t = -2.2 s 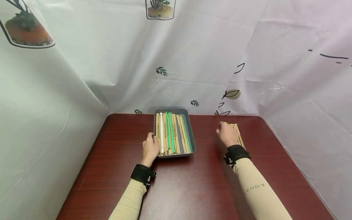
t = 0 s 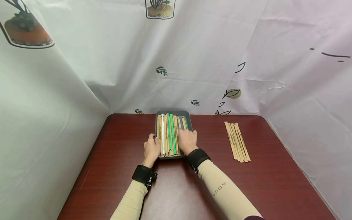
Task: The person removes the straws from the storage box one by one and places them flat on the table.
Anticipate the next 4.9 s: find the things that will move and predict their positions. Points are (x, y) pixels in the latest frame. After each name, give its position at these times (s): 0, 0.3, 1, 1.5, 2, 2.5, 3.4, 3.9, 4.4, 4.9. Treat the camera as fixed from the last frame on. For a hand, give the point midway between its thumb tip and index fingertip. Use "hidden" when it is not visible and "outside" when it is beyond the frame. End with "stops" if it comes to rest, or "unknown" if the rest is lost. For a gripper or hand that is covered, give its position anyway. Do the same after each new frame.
brown paper-wrapped straw: (181, 134) (184, 127) (218, 131) (226, 141) stops
right hand: (182, 138) (184, 128) (218, 129) (230, 140) (231, 140) (227, 136) (185, 126) (186, 134) stops

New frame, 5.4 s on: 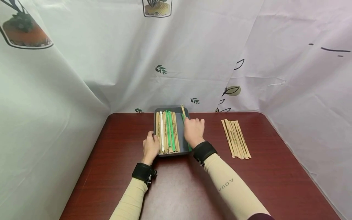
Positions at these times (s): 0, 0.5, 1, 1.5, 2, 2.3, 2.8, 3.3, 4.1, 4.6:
brown paper-wrapped straw: (186, 124) (210, 123) (223, 137) stops
right hand: (188, 124) (210, 122) (224, 134) (225, 137) (226, 137) (222, 133) (193, 117) (186, 130) (187, 136) (186, 134)

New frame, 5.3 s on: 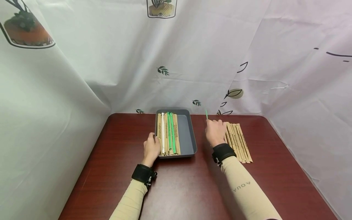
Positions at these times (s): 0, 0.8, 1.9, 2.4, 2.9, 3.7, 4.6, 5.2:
green wrapped straw: (210, 130) (226, 141) stops
brown paper-wrapped straw: (178, 134) (178, 134) (178, 134) (178, 134) (178, 134) (180, 134) (184, 127) (216, 129)
right hand: (208, 126) (227, 139) (223, 136) (199, 122) (180, 127) (178, 135) (184, 125) (215, 126)

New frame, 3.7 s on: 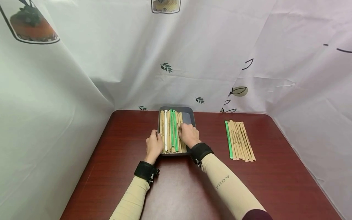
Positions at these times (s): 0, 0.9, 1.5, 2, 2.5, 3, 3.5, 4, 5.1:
brown paper-wrapped straw: (183, 132) (187, 125) (219, 127) (228, 140) stops
right hand: (181, 133) (187, 123) (219, 124) (228, 138) (230, 140) (228, 136) (204, 117) (184, 125) (183, 132)

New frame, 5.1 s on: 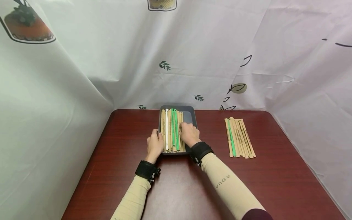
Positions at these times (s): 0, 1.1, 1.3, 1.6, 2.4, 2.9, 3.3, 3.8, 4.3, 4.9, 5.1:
brown paper-wrapped straw: (183, 131) (209, 124) (217, 129) (224, 137) (226, 138) stops
right hand: (182, 130) (209, 120) (217, 125) (224, 132) (227, 133) (224, 130) (207, 118) (187, 121) (182, 130) stops

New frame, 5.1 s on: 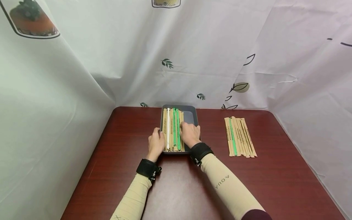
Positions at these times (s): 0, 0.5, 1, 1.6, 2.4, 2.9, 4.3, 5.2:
brown paper-wrapped straw: (183, 130) (184, 129) (205, 122) (223, 133) (225, 137) stops
right hand: (182, 129) (184, 127) (205, 119) (227, 131) (230, 133) (225, 128) (179, 130) (180, 127)

